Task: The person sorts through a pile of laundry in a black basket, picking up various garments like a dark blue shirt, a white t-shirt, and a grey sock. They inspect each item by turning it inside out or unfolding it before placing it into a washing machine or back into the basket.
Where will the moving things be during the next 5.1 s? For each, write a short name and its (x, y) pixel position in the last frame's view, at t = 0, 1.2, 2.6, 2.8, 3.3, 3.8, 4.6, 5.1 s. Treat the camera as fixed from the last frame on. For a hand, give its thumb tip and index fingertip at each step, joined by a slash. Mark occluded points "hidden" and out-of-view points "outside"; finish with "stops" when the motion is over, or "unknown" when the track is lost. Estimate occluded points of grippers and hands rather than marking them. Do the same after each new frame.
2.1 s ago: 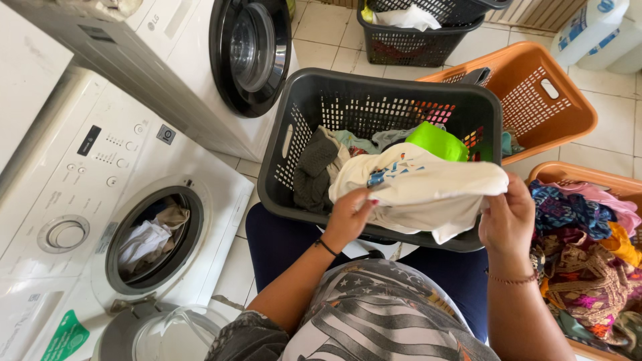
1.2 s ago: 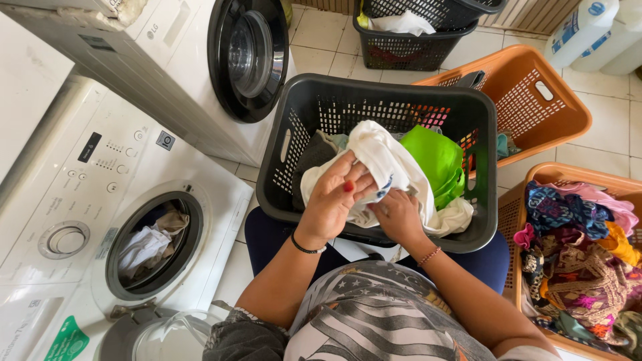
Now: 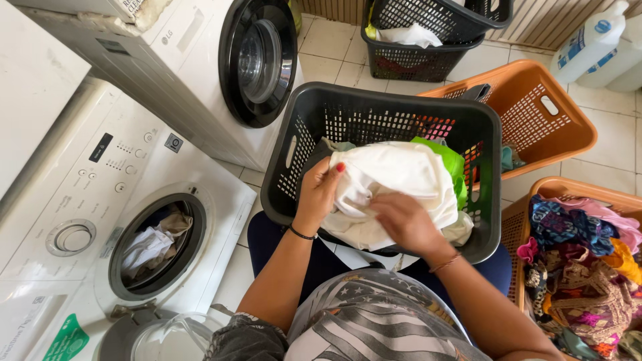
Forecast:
white shirt with blue print: (391, 189) (395, 184) (404, 197) (391, 202) (397, 191) (384, 189) (365, 194) (360, 194)
left hand: (339, 165)/(345, 173) (385, 210)/(378, 197) (350, 176)/(358, 184) (355, 184)/(350, 169) (338, 176)/(340, 163) (389, 201)/(386, 185) (362, 178)/(367, 186) (377, 196)/(381, 206)
right hand: (379, 217)/(375, 208) (394, 196)/(395, 197) (377, 207)/(384, 208) (408, 187)/(402, 196) (487, 159)/(477, 166) (437, 181)/(432, 195) (397, 215)/(401, 214) (402, 211)/(406, 213)

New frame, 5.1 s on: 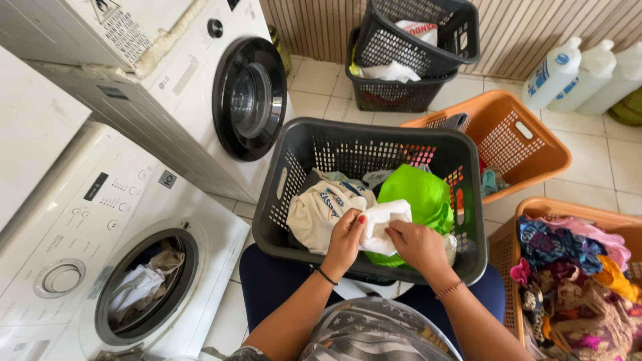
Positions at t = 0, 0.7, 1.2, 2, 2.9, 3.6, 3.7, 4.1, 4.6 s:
white shirt with blue print: (346, 216) (352, 219) (350, 220) (348, 219) (351, 217) (347, 215) (348, 215) (345, 216) (369, 226)
left hand: (362, 217)/(367, 227) (392, 263)/(384, 237) (349, 226)/(353, 228) (381, 263)/(370, 224) (367, 233)/(372, 236) (348, 226)/(347, 234) (333, 224)/(342, 227) (347, 234)/(353, 227) (345, 239)/(348, 234)
right hand: (387, 230)/(391, 232) (395, 246)/(396, 240) (378, 246)/(380, 241) (390, 238)/(392, 234) (367, 259)/(365, 252) (374, 247)/(375, 241) (379, 239)/(383, 238) (374, 242)/(373, 238) (467, 225)/(460, 223)

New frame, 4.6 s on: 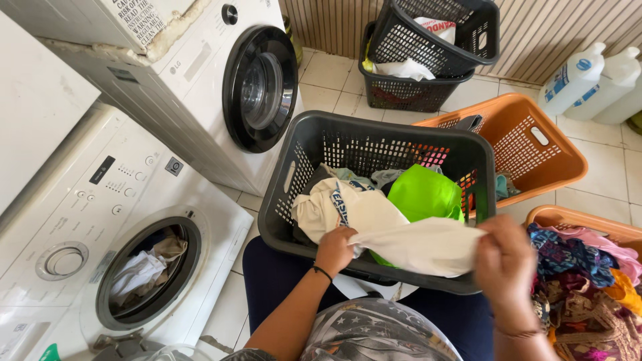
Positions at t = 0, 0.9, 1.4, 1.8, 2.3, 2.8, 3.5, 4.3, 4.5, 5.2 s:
white shirt with blue print: (381, 229) (356, 222) (356, 219) (356, 220) (353, 218) (356, 218) (371, 232) (350, 229) (352, 228) (359, 229)
left hand: (353, 240)/(357, 235) (378, 244)/(374, 245) (352, 226)/(358, 229) (354, 225)/(359, 231) (361, 233)/(365, 239) (378, 259)/(366, 223) (364, 249)/(359, 243) (359, 246)/(364, 248) (350, 248)/(356, 249) (376, 292)/(367, 240)
right hand: (487, 236)/(480, 233) (413, 230)/(416, 231) (394, 250)/(397, 244) (401, 251)/(395, 240) (389, 250)/(385, 245) (398, 245)/(396, 238) (482, 240)/(479, 242) (379, 264)/(377, 257) (371, 266)/(367, 256) (387, 261)/(386, 245)

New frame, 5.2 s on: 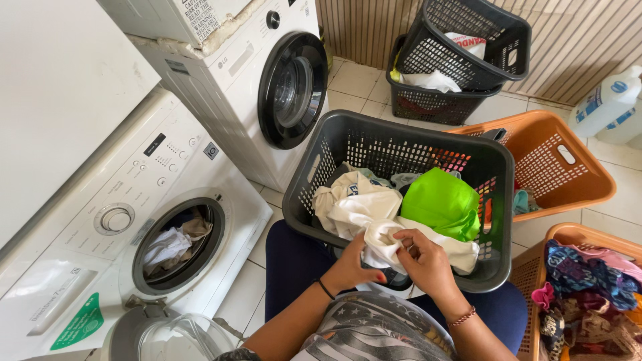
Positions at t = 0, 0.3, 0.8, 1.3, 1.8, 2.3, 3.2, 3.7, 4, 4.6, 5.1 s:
left hand: (385, 277)/(380, 230) (369, 252)/(371, 237) (387, 249)/(393, 247) (378, 236)/(372, 245) (355, 227)/(363, 225) (363, 226)/(376, 225) (395, 267)/(387, 217) (349, 224)/(354, 216) (389, 243)/(383, 222) (383, 244)/(383, 232) (381, 247)/(383, 234)
right hand: (397, 251)/(397, 236) (426, 245)/(427, 236) (394, 257)/(396, 247) (407, 246)/(410, 238) (408, 239)/(405, 239) (404, 239)/(401, 239) (415, 242)/(415, 237) (474, 233)/(476, 228) (444, 235)/(445, 233) (428, 242)/(419, 236) (408, 257)/(409, 241)

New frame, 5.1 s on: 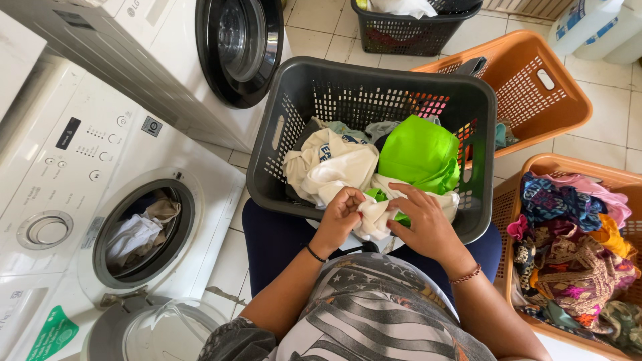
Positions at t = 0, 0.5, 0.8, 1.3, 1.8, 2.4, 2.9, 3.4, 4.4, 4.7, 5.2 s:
white shirt with blue print: (346, 180) (347, 181) (347, 181) (351, 181) (361, 184) (353, 178) (398, 196) (395, 189) (372, 191) (377, 196) (369, 204)
left hand: (362, 214)/(363, 202) (360, 207)/(360, 193) (361, 206)/(358, 194) (383, 238)/(377, 190) (351, 213)/(358, 196) (374, 223)/(382, 199) (345, 200)/(346, 187) (359, 194)/(360, 189) (369, 244)/(364, 240) (350, 210)/(354, 204) (365, 195)/(359, 188)
right hand: (391, 225)/(391, 209) (388, 229)/(391, 222) (391, 220)/(392, 215) (408, 220)/(404, 214) (464, 189)/(495, 161) (400, 234)/(393, 199) (525, 240)/(520, 233) (517, 198)/(507, 194) (402, 182)/(410, 162) (396, 203)/(393, 194) (406, 217)/(398, 208)

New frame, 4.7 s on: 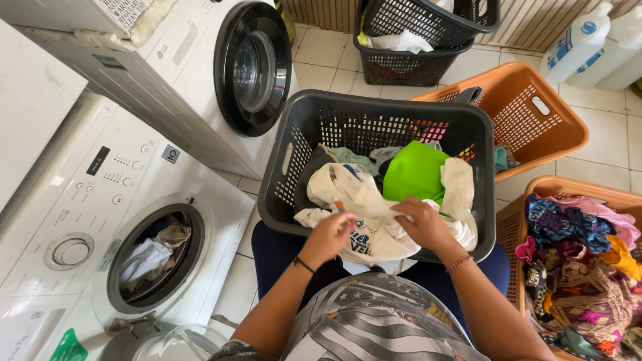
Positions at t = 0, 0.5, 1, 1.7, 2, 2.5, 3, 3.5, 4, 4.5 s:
white shirt with blue print: (379, 213) (371, 221) (374, 226) (402, 134) (403, 138) (375, 191) (348, 163) (330, 176) (316, 177) (239, 213)
left hand: (353, 227)/(357, 221) (367, 212)/(361, 206) (347, 206)/(346, 185) (321, 68)/(318, 56) (310, 94)/(313, 80) (385, 164)/(395, 144) (296, 135)/(302, 122) (264, 170)/(273, 154) (279, 160)/(283, 147) (170, 226)/(183, 203)
right hand: (398, 219)/(395, 211) (407, 233)/(399, 224) (397, 247)/(393, 239) (502, 85)/(499, 83) (504, 81)/(502, 78) (410, 156)/(406, 143) (428, 148)/(431, 133) (417, 162)/(420, 148) (391, 217)/(391, 163) (320, 244)/(312, 224)

